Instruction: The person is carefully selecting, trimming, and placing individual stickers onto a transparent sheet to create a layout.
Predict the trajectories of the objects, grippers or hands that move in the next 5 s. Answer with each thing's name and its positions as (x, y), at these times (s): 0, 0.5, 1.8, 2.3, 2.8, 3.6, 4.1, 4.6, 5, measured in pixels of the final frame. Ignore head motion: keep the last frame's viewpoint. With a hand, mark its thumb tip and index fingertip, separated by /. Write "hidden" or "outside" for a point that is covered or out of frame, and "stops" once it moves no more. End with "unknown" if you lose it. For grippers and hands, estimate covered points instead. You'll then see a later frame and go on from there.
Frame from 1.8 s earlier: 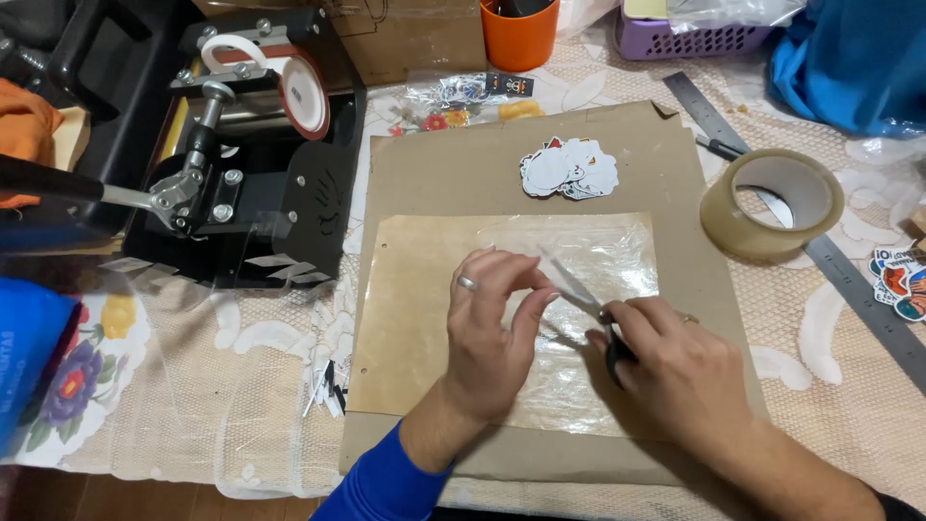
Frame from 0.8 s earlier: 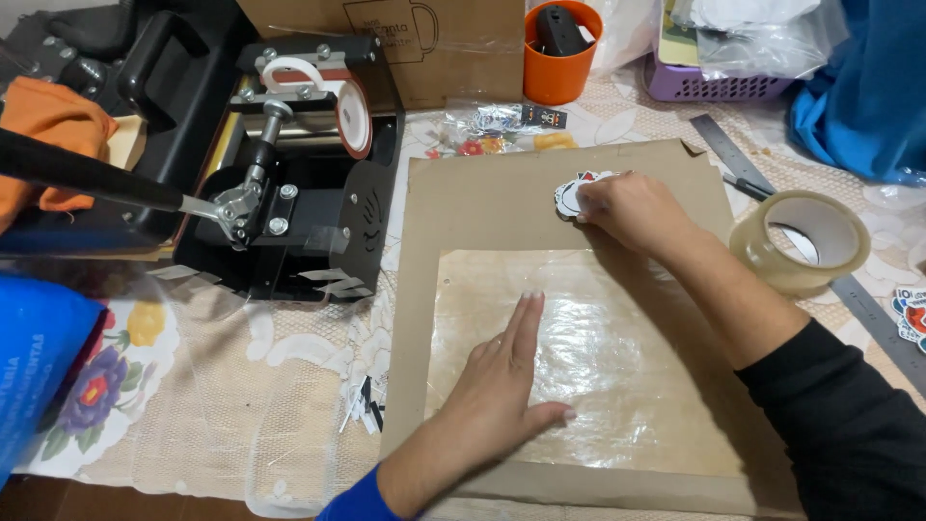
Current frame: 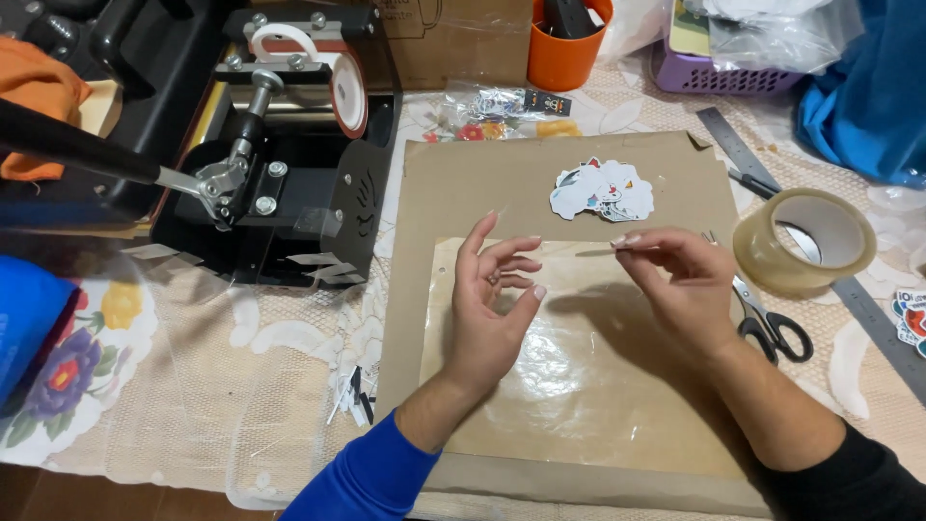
round black and orange sticker: (602, 250) (594, 295) (601, 319) (612, 336) (614, 334) (610, 338) stops
left hand: (539, 292)/(485, 217) (566, 323)/(573, 328) (567, 341)/(547, 341) (555, 341)/(533, 353) (571, 346)/(543, 364) (565, 353)/(532, 396) (576, 348)/(534, 368) (559, 351)/(531, 391) (552, 361)/(539, 406)
right hand: (616, 254)/(628, 242) (598, 332)/(584, 336) (604, 356)/(591, 353) (618, 341)/(604, 332) (608, 349)/(599, 338) (611, 351)/(596, 341) (605, 354)/(597, 341) (604, 355)/(595, 346) (610, 363)/(601, 350)

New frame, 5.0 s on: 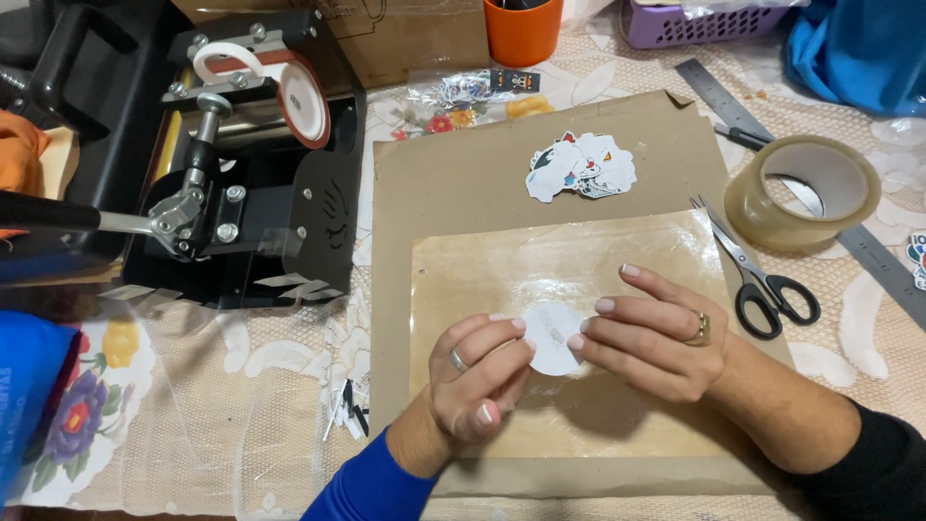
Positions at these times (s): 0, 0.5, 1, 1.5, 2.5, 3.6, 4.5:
black-handled scissors: (752, 275) (752, 275) (752, 275) (752, 275) (752, 275) (749, 269) (671, 376)
round black and orange sticker: (553, 339) (531, 273) (459, 250) (456, 257) (442, 259) stops
left hand: (522, 353)/(490, 410) (467, 345)/(368, 290) (476, 355)/(400, 252) (474, 354)/(402, 254) (471, 351)/(412, 254) (460, 328)/(468, 315) (621, 333)/(631, 330)
right hand: (582, 349)/(572, 336) (554, 261)/(550, 256) (473, 238)/(472, 210) (470, 244)/(469, 216) (446, 259)/(461, 224) (771, 314)/(763, 274) (624, 439)/(643, 400)

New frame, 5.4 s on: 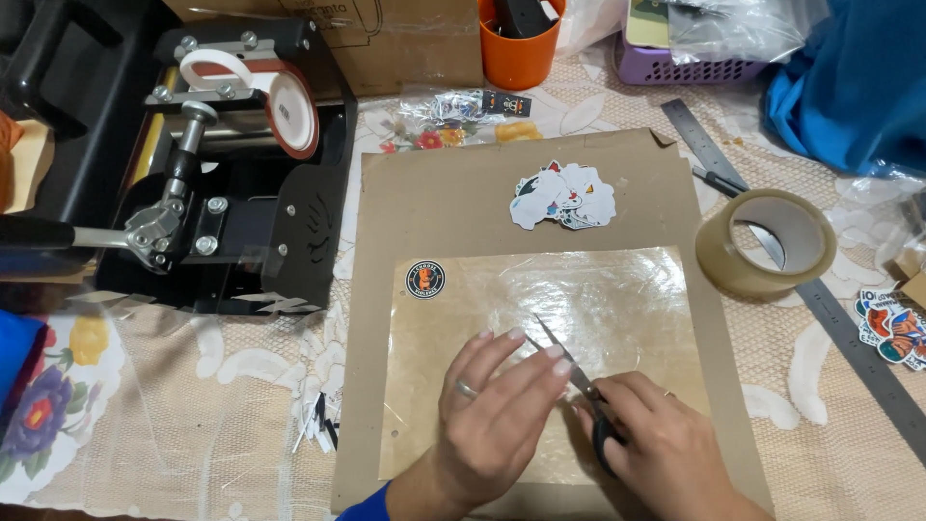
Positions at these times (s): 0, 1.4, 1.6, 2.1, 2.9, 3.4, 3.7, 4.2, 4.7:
black-handled scissors: (587, 389) (686, 299) stops
black dragon sticker: hidden hidden hidden (559, 327) (566, 366) (548, 363) (553, 421) stops
small green sticker: hidden hidden hidden hidden (574, 347) (535, 330) (514, 338) (518, 366) (518, 366)
purple and green sticker: hidden hidden (575, 199) (561, 336) (578, 301) stops
bunch of assorted stickers: hidden hidden hidden hidden hidden hidden hidden (551, 210) (568, 249)
left hand: (550, 387)/(562, 368) (484, 363)/(452, 296) (486, 356)/(452, 290) (533, 348)/(508, 272) outside/(541, 486) (508, 337)/(425, 261) (492, 334)/(412, 259) (505, 353)/(478, 261) (505, 321)/(430, 244)
right hand: (590, 406)/(591, 389) (548, 203)/(523, 183) (584, 188)/(598, 214) (573, 309)/(551, 307) (578, 371)/(561, 327) (557, 381)/(548, 312) (552, 427)/(533, 372) (557, 238)/(549, 184) (581, 240)/(583, 227)

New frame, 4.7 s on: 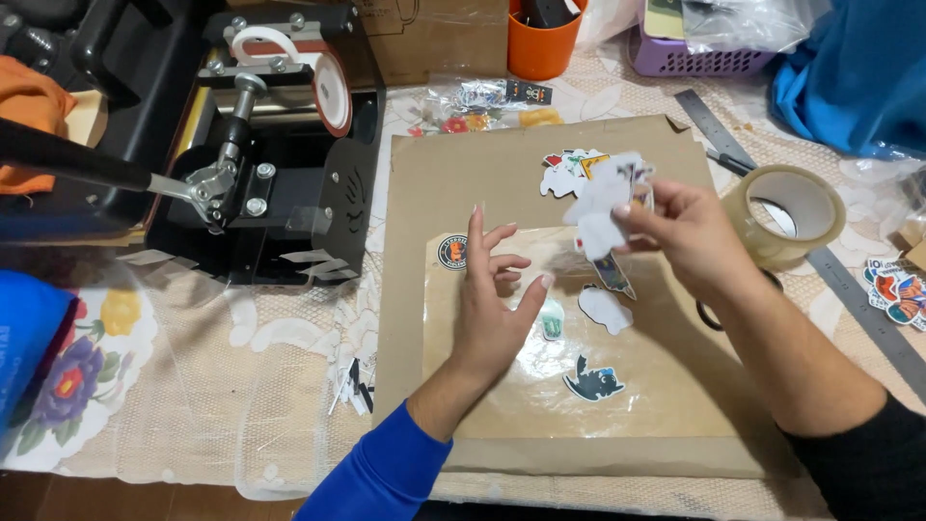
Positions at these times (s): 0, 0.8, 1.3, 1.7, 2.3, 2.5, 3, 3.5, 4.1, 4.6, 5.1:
red Elmo sticker: hidden (617, 253) (602, 273) (579, 282) (586, 299) (589, 295) (611, 308) (614, 326) (619, 355) (626, 364) (574, 332)
red Elmo sticker: hidden hidden (590, 290) (507, 305) stops
bunch of assorted stickers: (611, 205) (605, 274) (598, 306) stops
left hand: (545, 282)/(473, 210) (525, 289)/(521, 236) (560, 292)/(504, 218) (553, 295)/(484, 217) (563, 306)/(495, 229) (559, 302)/(500, 219) (582, 321)/(561, 314) (590, 326)/(577, 323) (592, 345)/(522, 248) (606, 355)/(534, 245) (576, 328)/(542, 320)
right hand: (612, 209)/(612, 200) (612, 281)/(622, 234) (599, 296)/(598, 258) (590, 299)/(594, 252) (590, 318)/(591, 292) (607, 298)/(603, 287) (642, 318)/(638, 318) (642, 343)/(633, 343) (646, 302)/(645, 297) (623, 305)/(627, 303) (649, 286)/(642, 276)

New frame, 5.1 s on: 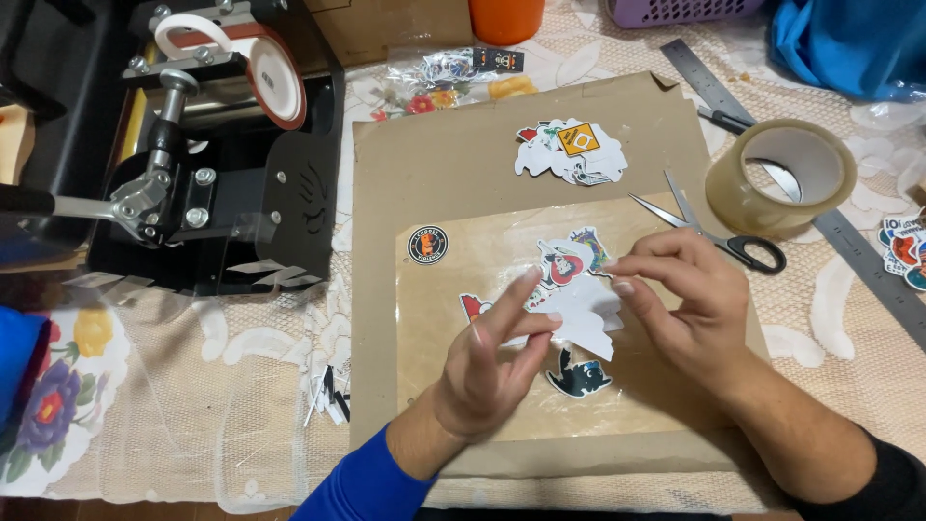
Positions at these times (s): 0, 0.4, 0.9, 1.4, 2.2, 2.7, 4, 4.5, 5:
red Elmo sticker: (532, 339) (558, 343) (553, 310) (532, 294) (536, 294) (538, 296) (566, 296) (488, 239) (476, 237)
left hand: (544, 328)/(484, 337) (551, 367)/(546, 411) (533, 299)/(465, 226) (514, 292)/(451, 237) (517, 299)/(469, 249) (527, 299)/(482, 247) (509, 286)/(472, 238) (481, 290)/(405, 217) (482, 292)/(429, 222)
right hand: (620, 278)/(613, 266) (582, 316)/(577, 236) (572, 317)/(570, 245) (542, 364)/(559, 310) (529, 348)/(543, 299) (528, 349)/(541, 295) (579, 298)/(573, 288) (496, 236)/(491, 200) (485, 226)/(480, 195)

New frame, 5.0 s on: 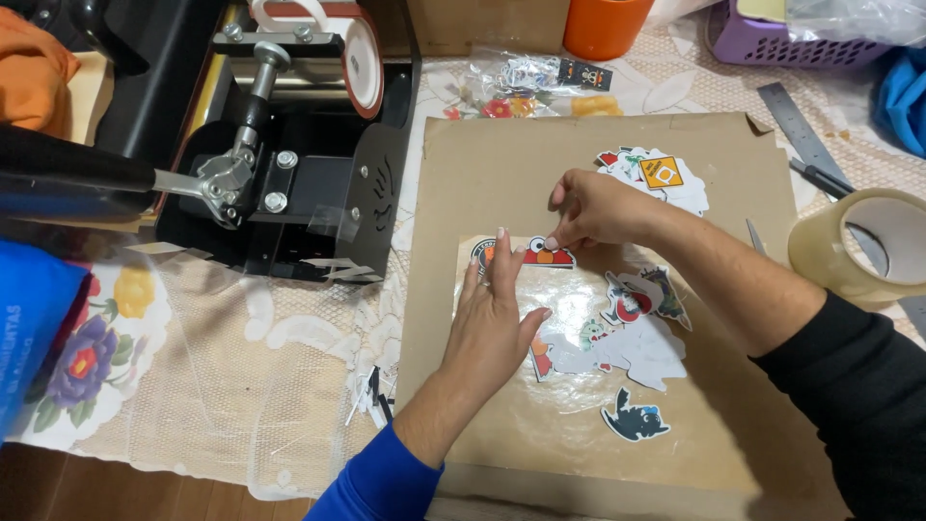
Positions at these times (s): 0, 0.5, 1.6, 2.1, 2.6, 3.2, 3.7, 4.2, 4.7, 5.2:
red Elmo sticker: (543, 357) (543, 357) (543, 357) (543, 357) (551, 343) (622, 384) (627, 417) (639, 422) (630, 310) (619, 238)
left hand: (547, 313)/(507, 235) (545, 313)/(511, 237) (536, 295)/(546, 278) (547, 306)/(550, 272) (542, 382)/(541, 310) (579, 399)/(579, 389) (590, 428)/(590, 423) (600, 433)/(621, 422) (595, 368)/(580, 316) (613, 364)/(591, 305)
right hand: (556, 245)/(553, 211) (554, 247)/(561, 208) (613, 313)/(608, 313) (601, 296)/(592, 299) (619, 373)/(604, 297) (653, 419)/(650, 372) (644, 457)/(636, 412) (668, 424)/(624, 409) (655, 296)/(641, 287) (636, 234)/(634, 211)

